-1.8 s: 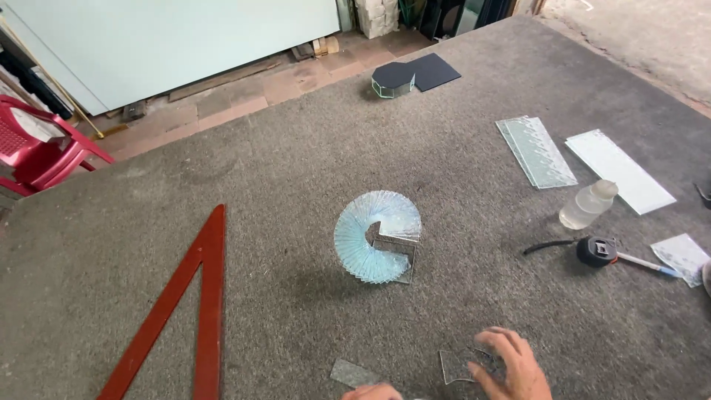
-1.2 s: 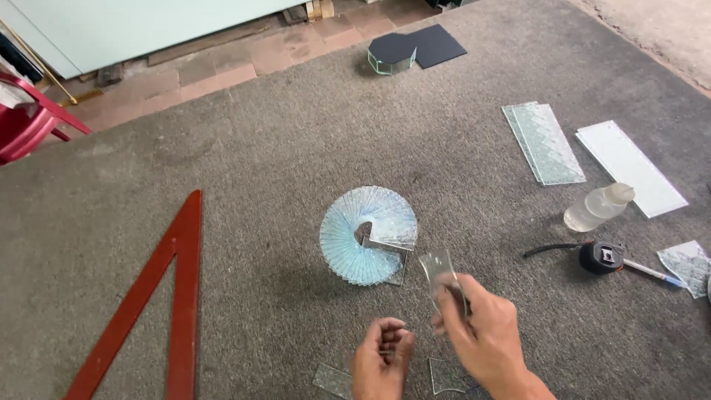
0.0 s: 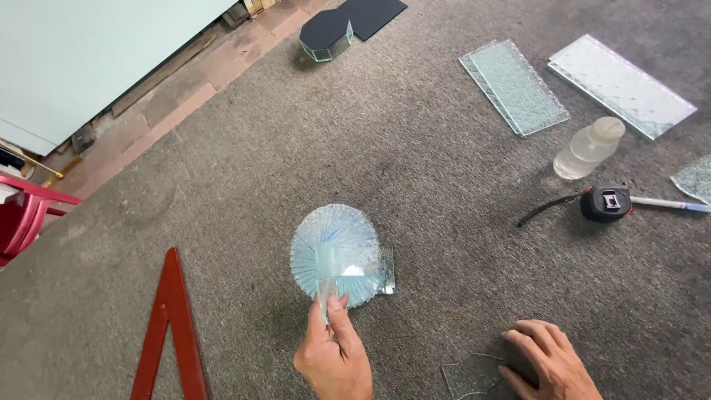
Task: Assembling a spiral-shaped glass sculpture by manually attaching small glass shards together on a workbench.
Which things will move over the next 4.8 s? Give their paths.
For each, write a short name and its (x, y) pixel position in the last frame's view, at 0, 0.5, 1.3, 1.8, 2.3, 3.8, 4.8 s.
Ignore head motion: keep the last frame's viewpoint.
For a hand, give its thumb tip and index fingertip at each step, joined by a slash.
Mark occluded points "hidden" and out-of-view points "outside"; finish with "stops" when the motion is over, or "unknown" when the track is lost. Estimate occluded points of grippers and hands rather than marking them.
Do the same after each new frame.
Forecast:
curved vase-shaped clear glass piece: (474, 377) (474, 377) (474, 377) (455, 337) (393, 286) (372, 278) (375, 277)
left hand: (332, 303)/(324, 284) (337, 299)/(330, 283) (336, 288)/(330, 279) (336, 287)/(328, 276) (331, 289)/(325, 279) (321, 294)/(325, 274) (330, 289)/(326, 272)
right hand: (498, 370)/(505, 335) (493, 387)/(492, 344) (488, 392)/(479, 358) (461, 355)/(461, 356) (391, 302)/(413, 315) (359, 313)/(378, 291) (364, 310)/(382, 291)

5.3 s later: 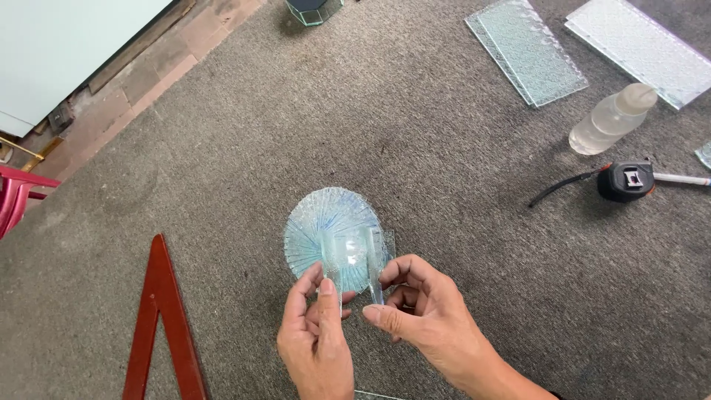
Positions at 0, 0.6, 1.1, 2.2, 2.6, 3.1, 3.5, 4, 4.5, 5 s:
curved vase-shaped clear glass piece: (332, 270) (320, 273) (317, 271) (330, 266) (327, 274) (324, 276) (330, 273) (328, 274) (317, 279) (304, 284)
curved vase-shaped clear glass piece: (375, 267) (378, 264) (376, 265) (378, 267) (399, 257) (402, 260) (400, 259) (389, 261) (376, 268) (371, 268)
left hand: (327, 287)/(321, 264) (324, 287)/(317, 268) (322, 287)/(315, 268) (323, 287)/(329, 268) (330, 285)/(319, 266) (321, 289)/(325, 288) (332, 286)/(335, 306) (332, 285)/(326, 284) (326, 291)/(316, 289) (309, 293)/(306, 302)
right hand: (366, 312)/(382, 288) (378, 307)/(387, 283) (380, 307)/(388, 282) (378, 307)/(381, 273) (404, 284)/(396, 282) (406, 281)/(403, 291) (405, 287)/(403, 297) (391, 294)/(406, 321) (381, 300)/(414, 330) (382, 291)/(413, 326)

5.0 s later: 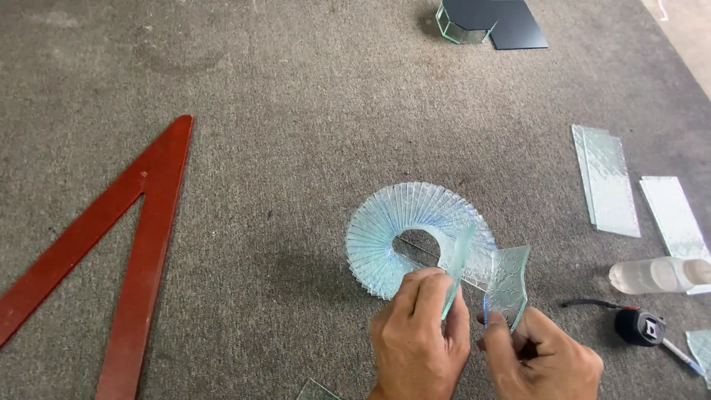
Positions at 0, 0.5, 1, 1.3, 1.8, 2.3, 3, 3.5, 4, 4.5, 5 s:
curved vase-shaped clear glass piece: (457, 270) (451, 273) (451, 274) (466, 272) (454, 277) (440, 276) (448, 277) (452, 277) (450, 279) (455, 275) (438, 281)
curved vase-shaped clear glass piece: (507, 289) (499, 291) (499, 293) (506, 291) (499, 295) (498, 298) (504, 297) (502, 299) (505, 302) (513, 304) (506, 302)
left hand: (455, 281)/(451, 289) (452, 276)/(446, 292) (455, 278)/(445, 274) (466, 274)/(464, 277) (467, 287)/(452, 273) (452, 282)/(434, 267) (459, 280)/(445, 268) (462, 279)/(445, 265) (459, 281)/(443, 266) (461, 276)/(450, 266) (450, 286)/(434, 269)
right hand: (495, 316)/(529, 367) (487, 322)/(516, 369) (484, 320)/(513, 359) (490, 314)/(519, 353) (486, 315)/(514, 345) (492, 327)/(518, 346) (498, 327)/(523, 345) (493, 322)/(519, 347) (495, 321)/(522, 349) (502, 318)/(534, 356) (499, 323)/(526, 352)

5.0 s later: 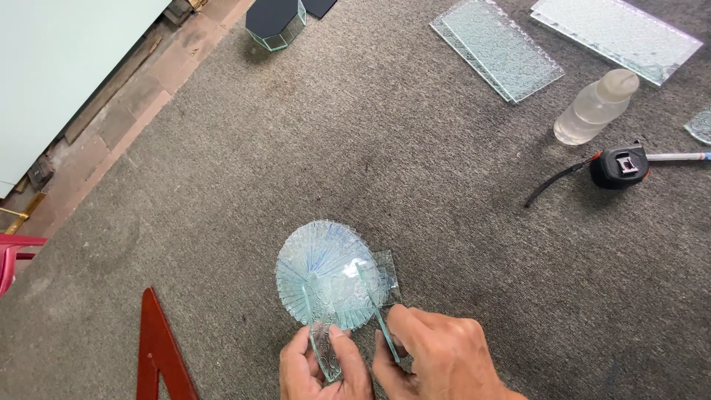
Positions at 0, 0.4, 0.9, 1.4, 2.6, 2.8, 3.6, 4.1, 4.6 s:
curved vase-shaped clear glass piece: (322, 333) (322, 335) (316, 340) (285, 324) (303, 319) (302, 316) (296, 322) (294, 309) (307, 304)
curved vase-shaped clear glass piece: (379, 314) (387, 316) (398, 311) (384, 305) (357, 303) (346, 310) (352, 305) (348, 306) (362, 294)
left hand: (334, 329)/(314, 324) (333, 329)/(319, 326) (327, 335)/(311, 331) (283, 324)/(271, 324) (309, 323)/(292, 315) (311, 323)/(291, 315) (307, 328)/(292, 331) (311, 321)/(295, 330) (308, 310)/(282, 299)
right hand: (385, 336)/(413, 354) (392, 332)/(416, 353) (400, 326)/(416, 344) (396, 302)/(395, 281) (361, 341)/(338, 284) (344, 359)/(329, 281) (358, 350)/(329, 277) (349, 344)/(323, 279) (356, 343)/(334, 263)

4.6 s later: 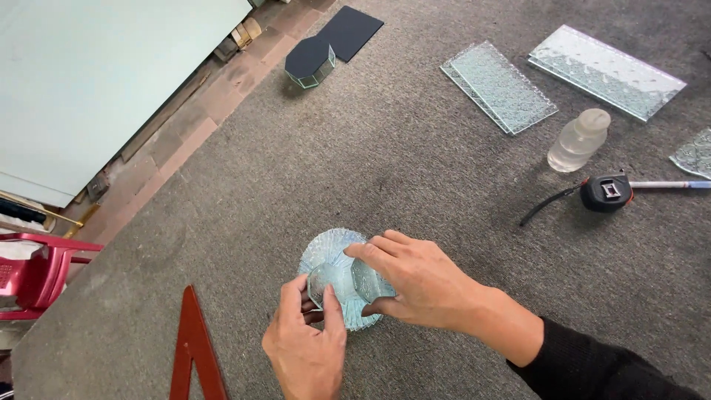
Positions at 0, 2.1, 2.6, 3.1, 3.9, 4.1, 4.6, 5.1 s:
curved vase-shaped clear glass piece: (329, 284) (354, 311) (352, 290) (333, 312) (329, 296) (333, 296) (329, 295) (325, 294)
curved vase-shaped clear glass piece: (372, 279) hidden hidden hidden (555, 297) stops
left hand: (330, 289)/(310, 280) (338, 291)/(318, 291) (359, 287)/(347, 290) (343, 297)/(335, 308) (333, 298)/(332, 307) (335, 297)/(334, 305) (335, 295)/(335, 305) (335, 296)/(327, 297)

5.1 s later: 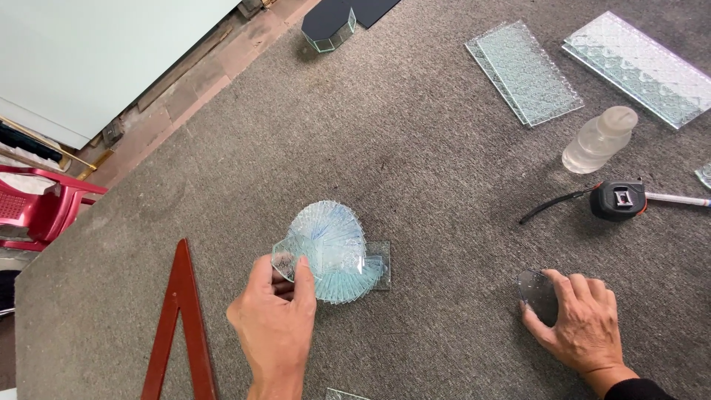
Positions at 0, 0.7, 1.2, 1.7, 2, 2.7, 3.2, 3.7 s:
curved vase-shaped clear glass piece: (293, 258) (280, 260) (276, 258) (287, 259) stops
left hand: (303, 261)/(295, 261) (271, 271)/(274, 278) (282, 254)/(282, 263) (298, 257)/(298, 264) (304, 255)/(297, 268) (295, 260)/(294, 259) (298, 260)/(291, 254) (298, 266)/(286, 257)

